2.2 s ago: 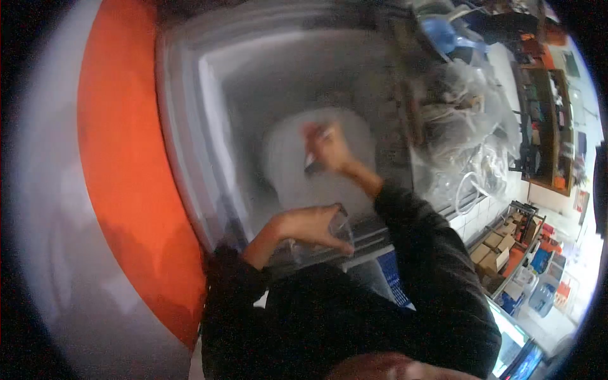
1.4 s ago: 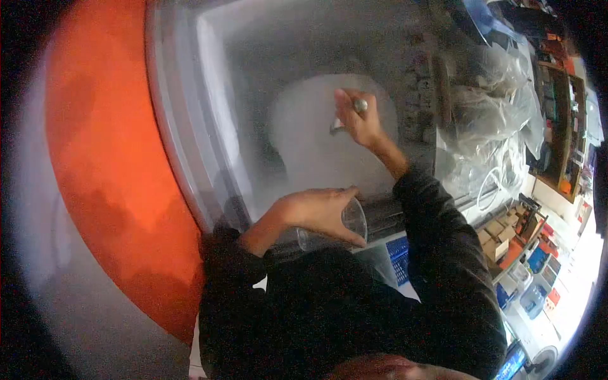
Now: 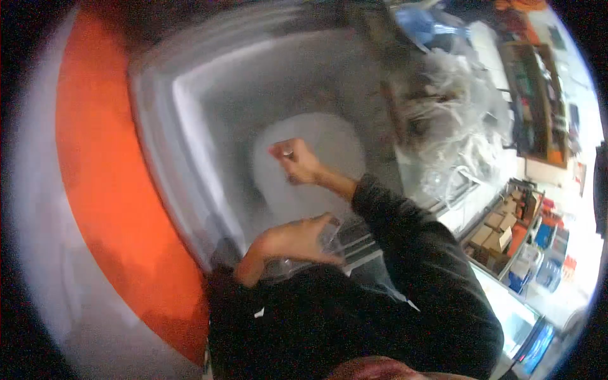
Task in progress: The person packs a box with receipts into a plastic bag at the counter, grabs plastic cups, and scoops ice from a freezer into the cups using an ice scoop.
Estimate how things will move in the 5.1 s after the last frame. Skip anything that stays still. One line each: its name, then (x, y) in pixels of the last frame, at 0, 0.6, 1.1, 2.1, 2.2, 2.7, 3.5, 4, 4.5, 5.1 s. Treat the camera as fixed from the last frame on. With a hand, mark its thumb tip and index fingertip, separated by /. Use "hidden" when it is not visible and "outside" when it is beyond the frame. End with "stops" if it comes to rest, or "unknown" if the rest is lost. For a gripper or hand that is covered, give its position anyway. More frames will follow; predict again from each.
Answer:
metal ice scoop: (288, 161) (300, 163) (297, 167) (354, 159) (362, 159) (311, 175) (313, 184) (327, 161) (310, 140) (329, 164)
clear plastic cup: (309, 249) (310, 247) (310, 248) (304, 258) (305, 258) (311, 257) (295, 197) (260, 159) (289, 153) hidden
left hand: (339, 268)/(336, 223) (338, 263)/(327, 220) (333, 264)/(324, 218) (328, 268)/(319, 229) (329, 269)/(321, 229) (334, 269)/(328, 229) (314, 213)/(293, 158) (274, 175)/(247, 131) (304, 172)/(272, 132) (248, 138)/(232, 120)
right hand: (277, 153)/(280, 155) (291, 151)/(295, 164) (286, 154)/(284, 162) (350, 180)/(350, 174) (352, 181)/(352, 173) (325, 179)/(321, 167) (326, 185)/(330, 179) (357, 147)/(361, 145) (354, 159)/(354, 148) (346, 172)/(351, 161)

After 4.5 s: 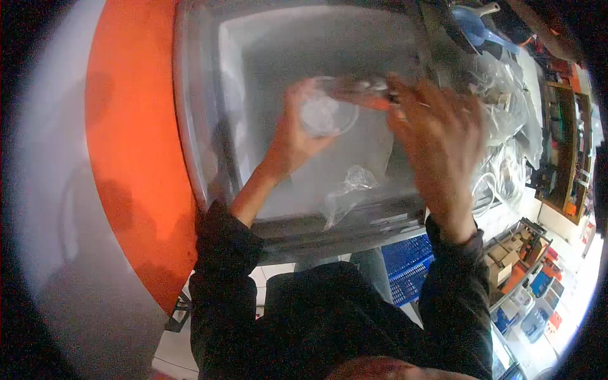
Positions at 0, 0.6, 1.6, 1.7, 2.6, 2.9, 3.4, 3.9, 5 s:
metal ice scoop: (353, 91) (359, 139) (352, 135) (350, 135) (352, 138) (356, 131) (347, 164) (336, 156) (347, 152)
clear plastic cup: (326, 108) hidden hidden hidden hidden hidden (337, 72) (291, 126) (290, 100)
left hand: (335, 132)/(313, 83) (286, 88)/(274, 67) (283, 105)/(273, 101) (283, 104)/(272, 101) (281, 100)/(264, 94) (303, 71)/(277, 60) (354, 96)/(333, 42) (315, 146)/(278, 101) (312, 118)/(280, 78)
right hand: (394, 120)/(396, 110) (374, 151)/(381, 142) (372, 142)/(367, 128) (373, 141)/(368, 128) (377, 145)/(372, 132) (373, 138)/(370, 122) (361, 165)/(356, 149) (346, 161)/(334, 147) (365, 149)/(362, 149)

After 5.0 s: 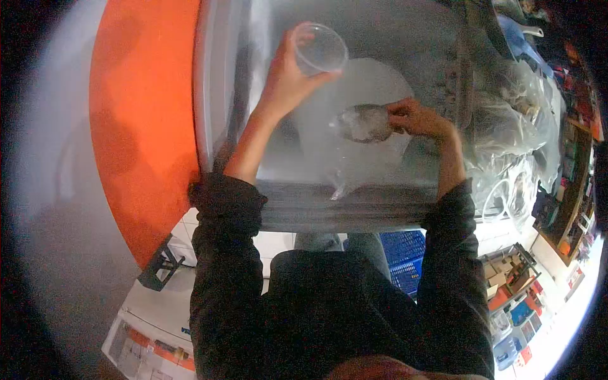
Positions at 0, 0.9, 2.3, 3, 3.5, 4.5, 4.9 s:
metal ice scoop: (366, 123) (363, 108) (382, 96) (367, 115) (349, 130) (340, 136) (398, 113)
clear plastic cup: (318, 51) (306, 44) (326, 56) (315, 48) (321, 51) (327, 51) (325, 53)
left hand: (337, 75)/(311, 28) (334, 60)/(290, 22) (340, 79)/(317, 33) (339, 64)/(299, 27) (347, 71)/(308, 27) (349, 74)/(316, 27) (345, 75)/(316, 32)
right hand: (386, 124)/(382, 124) (367, 130)/(364, 114) (412, 114)/(412, 116) (382, 129)/(382, 114) (354, 135)/(353, 129) (361, 141)/(358, 136) (415, 134)/(413, 131)

